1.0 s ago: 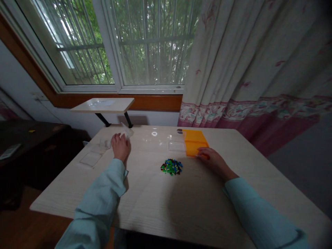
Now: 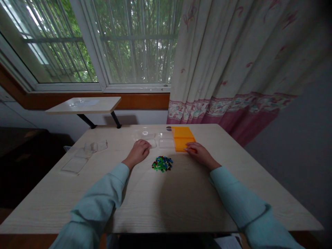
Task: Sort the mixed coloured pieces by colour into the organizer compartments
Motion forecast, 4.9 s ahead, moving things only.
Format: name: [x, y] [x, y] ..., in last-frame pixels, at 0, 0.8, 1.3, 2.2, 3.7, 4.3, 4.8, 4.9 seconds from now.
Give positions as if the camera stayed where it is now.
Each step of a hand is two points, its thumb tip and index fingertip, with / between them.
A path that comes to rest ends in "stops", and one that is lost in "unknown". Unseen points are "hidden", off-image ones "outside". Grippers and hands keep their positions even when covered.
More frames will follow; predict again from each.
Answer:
clear hinged plastic box: [148, 140] [152, 140] [154, 139] stops
clear hinged plastic box: [78, 160] [78, 160] [78, 160] [78, 160] [139, 141] stops
small clear plastic box: [99, 146] [99, 146] [99, 146] [99, 146] [99, 146] [99, 145] [124, 140] [123, 139]
left hand: [148, 150]/[152, 147] [153, 149]/[156, 146] [156, 150]/[163, 144] [120, 144]/[120, 137] [149, 150]/[146, 145] [103, 151]/[96, 147] [128, 151]/[129, 147] [127, 151]/[128, 145]

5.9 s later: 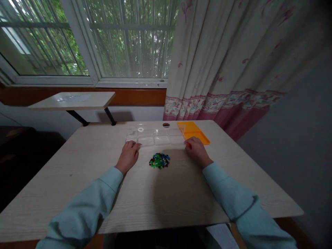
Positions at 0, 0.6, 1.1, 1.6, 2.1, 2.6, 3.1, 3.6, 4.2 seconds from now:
left hand: [136, 151]/[142, 145] [137, 148]/[140, 141] [158, 162]/[160, 155] [156, 160]/[159, 157] [155, 159]/[159, 157] [157, 162]/[159, 156] [156, 161]/[158, 155] [155, 161]/[159, 157] [159, 165]/[160, 157]
right hand: [188, 145]/[184, 143] [182, 147]/[180, 141] [161, 167]/[157, 156] [163, 163]/[160, 159] [165, 158]/[162, 157] [165, 159]/[160, 158] [163, 163]/[161, 156] [166, 159]/[162, 158] [165, 159]/[161, 157]

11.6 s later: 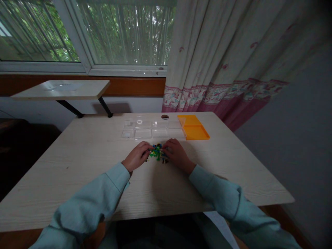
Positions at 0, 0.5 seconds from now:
left hand: [151, 151]/[156, 149] [149, 161]/[148, 152]
right hand: [162, 149]/[162, 150] [167, 143]/[167, 144]

